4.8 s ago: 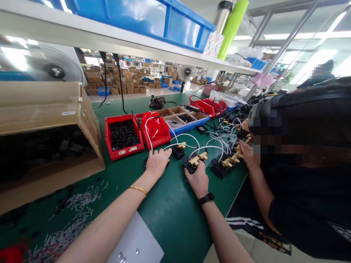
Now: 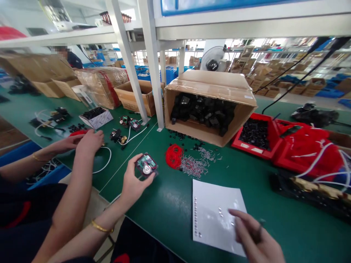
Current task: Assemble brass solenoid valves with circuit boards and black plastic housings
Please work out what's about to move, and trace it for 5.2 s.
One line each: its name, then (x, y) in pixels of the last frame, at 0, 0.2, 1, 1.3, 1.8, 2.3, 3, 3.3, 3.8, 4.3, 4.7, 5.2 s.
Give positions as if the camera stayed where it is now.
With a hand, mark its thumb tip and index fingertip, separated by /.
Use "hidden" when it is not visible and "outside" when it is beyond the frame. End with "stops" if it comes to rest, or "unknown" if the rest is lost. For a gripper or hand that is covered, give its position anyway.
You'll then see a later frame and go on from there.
black valve with brass fitting and white cable: (146, 166) (157, 178) (175, 240) (181, 229) (186, 244) (185, 236) (185, 235) (185, 235) (182, 220) (187, 193) (190, 192) (191, 192)
black tweezers: (259, 230) (193, 197) hidden hidden (233, 249) (233, 250) (232, 249) (232, 250) (232, 250) (239, 228) (219, 204) (220, 201)
left hand: (152, 172)/(141, 155) (164, 186)/(151, 168) (168, 233)/(184, 210) (177, 247)/(187, 211) outside/(198, 240) (183, 256)/(202, 224) (182, 251)/(201, 223) (182, 251)/(200, 223) (181, 232)/(189, 209) (190, 208)/(184, 179) (194, 207)/(184, 176) (194, 206)/(187, 178)
right hand: (222, 218)/(216, 208) (189, 200)/(186, 188) (177, 262)/(167, 221) (188, 239)/(185, 210) (223, 234)/(217, 239) (217, 235)/(214, 241) (216, 235)/(213, 241) (216, 235)/(214, 241) (216, 236)/(216, 240) (230, 221)/(228, 222) (212, 199)/(213, 201) (211, 195)/(212, 198)

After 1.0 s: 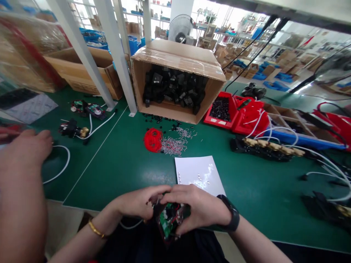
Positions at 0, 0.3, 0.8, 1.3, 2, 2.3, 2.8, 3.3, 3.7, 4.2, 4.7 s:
black valve with brass fitting and white cable: (169, 218) (172, 204) (178, 214) (176, 207) (175, 206) (175, 206) (171, 196) (173, 171) (174, 169) stops
black tweezers: hidden hidden (213, 201) (212, 201) (211, 200) (212, 201) (212, 201) (217, 185) (202, 172) stops
left hand: (162, 216)/(173, 188) (171, 220)/(175, 187) (178, 235)/(187, 206) (177, 224)/(188, 192) (175, 220)/(187, 192) (175, 220)/(186, 192) (172, 206)/(176, 184) (177, 183)/(168, 159) (180, 181)/(167, 157) (180, 180)/(170, 158) (180, 179)/(170, 157)
right hand: (174, 234)/(158, 204) (181, 210)/(173, 187) (205, 193)/(200, 198) (200, 196)/(198, 201) (200, 196)/(198, 201) (200, 195)/(198, 201) (200, 196)/(199, 199) (211, 182)/(208, 183) (196, 170)/(196, 171) (194, 167)/(195, 169) (192, 166)/(193, 168)

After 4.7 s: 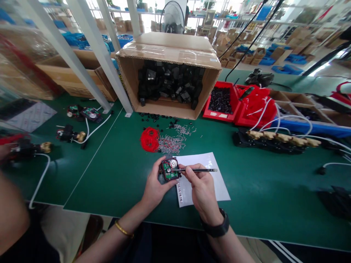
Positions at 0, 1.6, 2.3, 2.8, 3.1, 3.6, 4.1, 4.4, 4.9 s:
black valve with brass fitting and white cable: (170, 169) (173, 170) (171, 170) (185, 175) (180, 173) (176, 175) (196, 168) (186, 175) (188, 180)
black plastic housing cover: hidden (182, 120) (229, 156) (192, 176) (183, 172) (175, 175) (197, 174) (185, 181) (189, 186)
black tweezers: (196, 170) (200, 118) hidden hidden hidden (189, 172) hidden hidden hidden
left hand: (176, 180)/(165, 158) (171, 171)/(165, 157) (179, 177)/(169, 156) (187, 186)/(183, 164) (182, 183)/(182, 162) (170, 163)/(175, 161) (128, 159)/(136, 165) (139, 144)/(139, 144) (182, 134)/(180, 131)
right hand: (186, 167)/(188, 169) (190, 119)/(189, 124) (229, 152)/(222, 159) (193, 174)/(188, 162) (181, 177)/(184, 157) (173, 181)/(175, 170) (200, 177)/(199, 165) (201, 190)/(189, 183) (186, 144)/(187, 143)

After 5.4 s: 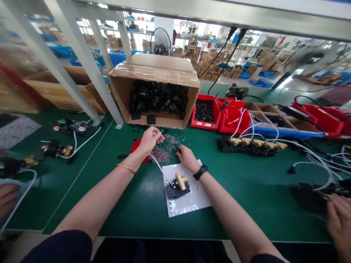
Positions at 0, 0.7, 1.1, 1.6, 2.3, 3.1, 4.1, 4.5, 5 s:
black valve with brass fitting and white cable: (178, 187) (178, 187) (177, 190) (178, 195) (178, 195) (178, 195) (178, 195) (178, 194) (177, 188)
black plastic housing cover: (178, 192) (178, 192) (178, 196) (179, 201) (179, 201) (179, 201) (179, 201) (178, 200) (176, 194)
black tweezers: (179, 150) (198, 172) (190, 180) (186, 154) (204, 192) (204, 207) (199, 224) (193, 197) (189, 193)
left hand: (161, 133)/(162, 134) (157, 177)/(155, 177) (164, 178)/(161, 179) (164, 176)/(162, 176) (170, 189)/(172, 190) (169, 193)/(170, 194) (138, 187)/(141, 186) (148, 187)/(147, 183) (157, 187)/(155, 181)
right hand: (179, 153)/(177, 153) (187, 178)/(188, 177) (189, 181)/(182, 180) (182, 159)/(180, 156) (196, 194)/(195, 193) (196, 203)/(194, 204) (196, 220)/(189, 207) (184, 204)/(182, 185) (179, 198)/(185, 182)

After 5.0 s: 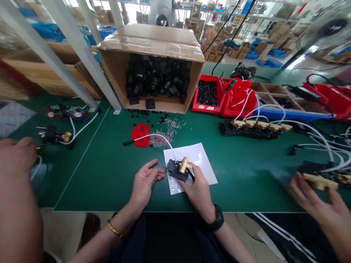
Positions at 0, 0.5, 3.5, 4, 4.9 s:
black valve with brass fitting and white cable: (179, 169) (178, 170) (215, 127) stops
open valve with circuit board and white cable: (53, 136) (53, 136) (95, 155) (163, 187) (159, 181)
black tweezers: (191, 174) (191, 174) (215, 176) (187, 163) (188, 163)
left hand: (159, 168)/(157, 163) (170, 175)/(171, 177) (118, 168)/(110, 149) (164, 200)/(171, 177) (161, 188)/(162, 165)
right hand: (181, 179)/(187, 163) (183, 179)/(187, 163) (227, 164)/(206, 171) (177, 159)/(178, 162) (177, 161)/(179, 163)

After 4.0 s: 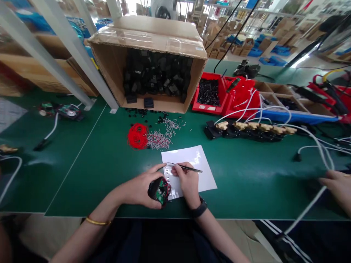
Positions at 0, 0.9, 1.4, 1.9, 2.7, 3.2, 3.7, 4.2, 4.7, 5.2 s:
open valve with circuit board and white cable: (160, 191) (155, 183) (156, 169) (154, 167) (155, 168) (153, 165) (154, 168) (157, 173) stops
black tweezers: (185, 167) (186, 168) (179, 167) (177, 166) (177, 166) (177, 182) (168, 163) (166, 153) (154, 153) (153, 151)
left hand: (160, 209)/(168, 183) (156, 196)/(159, 170) (157, 180)/(149, 161) (158, 179)/(146, 155) (158, 177)/(147, 156) (153, 174)/(151, 164) (152, 181)/(143, 162) (157, 183)/(151, 160) (158, 183)/(151, 158) (152, 165)/(153, 158)
right hand: (175, 163)/(176, 166) (174, 166)/(177, 167) (172, 165)/(175, 166) (166, 165)/(169, 165) (164, 166)/(167, 166) (170, 171)/(166, 169) (160, 171)/(157, 156) (161, 161)/(162, 164) (155, 161)/(163, 160) (153, 159)/(163, 158)

